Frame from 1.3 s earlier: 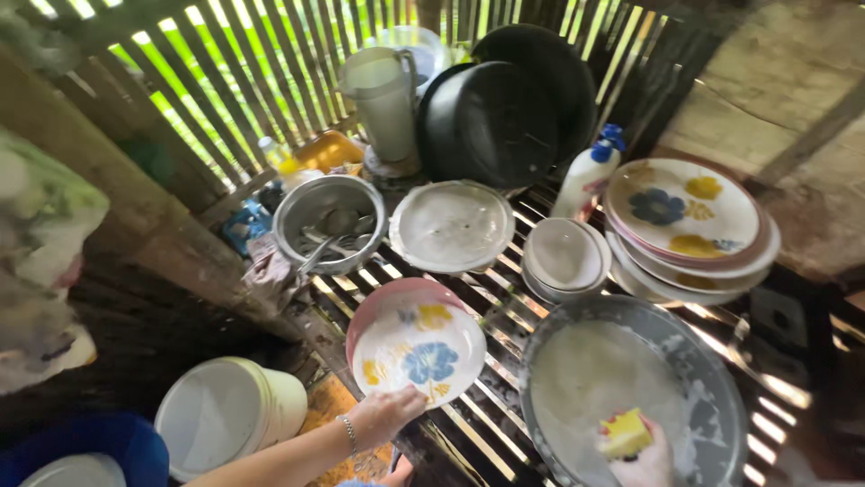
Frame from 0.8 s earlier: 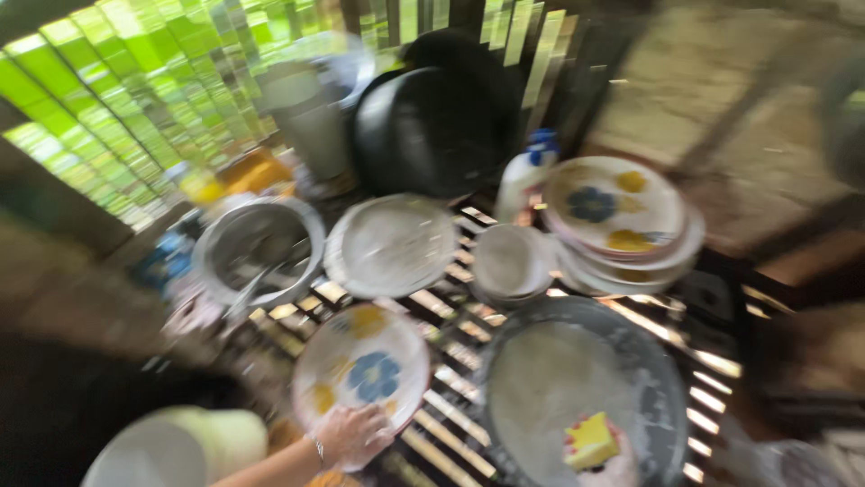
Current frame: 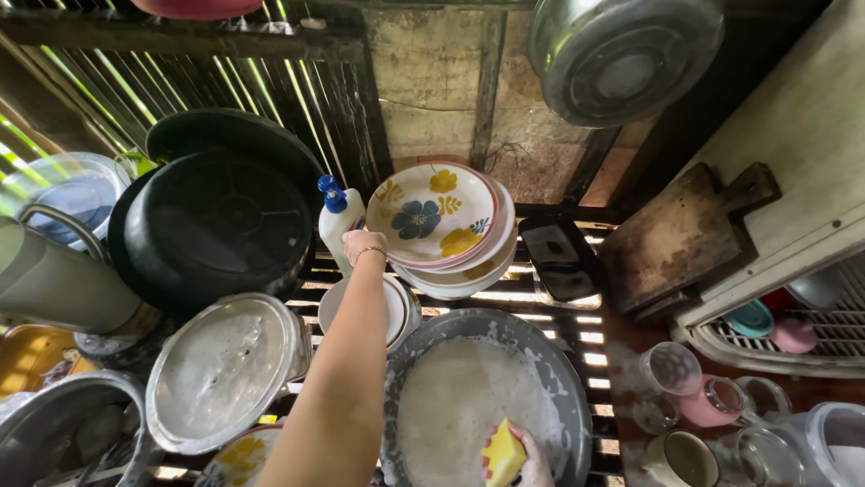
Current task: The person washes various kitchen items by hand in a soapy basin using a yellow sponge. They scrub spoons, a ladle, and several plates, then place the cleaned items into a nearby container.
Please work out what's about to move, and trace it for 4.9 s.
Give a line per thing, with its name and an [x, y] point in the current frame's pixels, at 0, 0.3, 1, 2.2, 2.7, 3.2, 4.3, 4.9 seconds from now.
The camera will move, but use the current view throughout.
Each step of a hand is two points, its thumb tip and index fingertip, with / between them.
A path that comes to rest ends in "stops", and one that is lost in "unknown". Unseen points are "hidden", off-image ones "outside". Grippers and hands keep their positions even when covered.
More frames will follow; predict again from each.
cream plate with blue and yellow flowers: [430, 214] [429, 215] [430, 217] [487, 424] [490, 437] [488, 412] [475, 412] [502, 440]
yellow sponge: [503, 455] [498, 451] [495, 449] [487, 397] [515, 386] [526, 383] [499, 378] [474, 367]
left hand: [375, 235]/[351, 241] [386, 231]/[350, 236] [385, 237]/[368, 238] [433, 411]/[440, 411] [437, 428]/[440, 442] [431, 427]/[432, 427] [393, 395]/[426, 424] [411, 407]/[434, 442]
right hand: [514, 427]/[496, 430] [511, 422]/[493, 427] [505, 420]/[489, 426] [469, 410]/[474, 387] [493, 408]/[500, 378] [498, 383]/[517, 365] [481, 379]/[490, 368] [464, 373]/[470, 357]

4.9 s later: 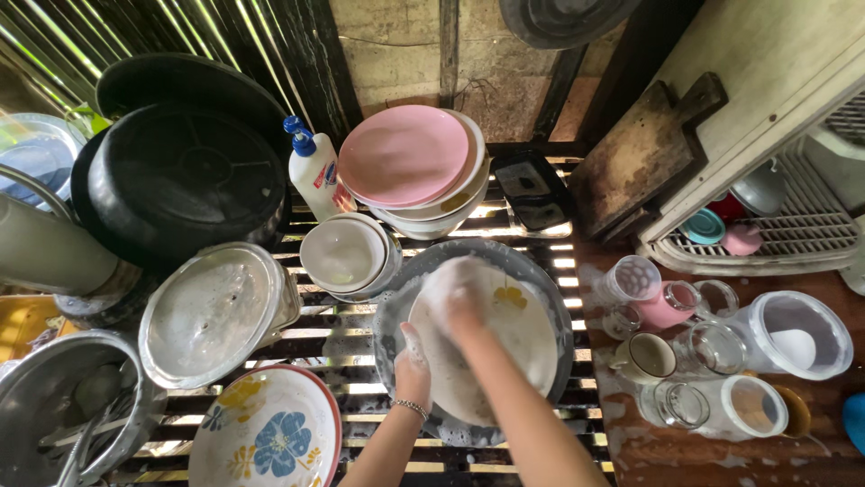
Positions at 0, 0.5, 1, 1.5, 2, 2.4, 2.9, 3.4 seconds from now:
cream plate with blue and yellow flowers: [482, 344] [414, 328] [398, 331] [466, 331] [460, 347] [448, 333] [442, 333] [428, 318]
yellow sponge: [453, 285] [450, 300] [446, 314] [443, 329] [466, 283] [477, 316] [500, 323] [413, 369]
left hand: [398, 323]/[423, 353] [348, 310]/[373, 331] [339, 318]/[365, 334] [395, 323]/[422, 351] [388, 328]/[411, 358] [375, 328]/[399, 353] [375, 327]/[396, 355] [359, 309]/[388, 308]
right hand: [444, 291]/[449, 278] [473, 333]/[473, 334] [470, 377]/[472, 364] [430, 330]/[435, 318] [454, 288]/[452, 275] [462, 326]/[464, 300] [477, 318]/[481, 303] [395, 375]/[396, 345]

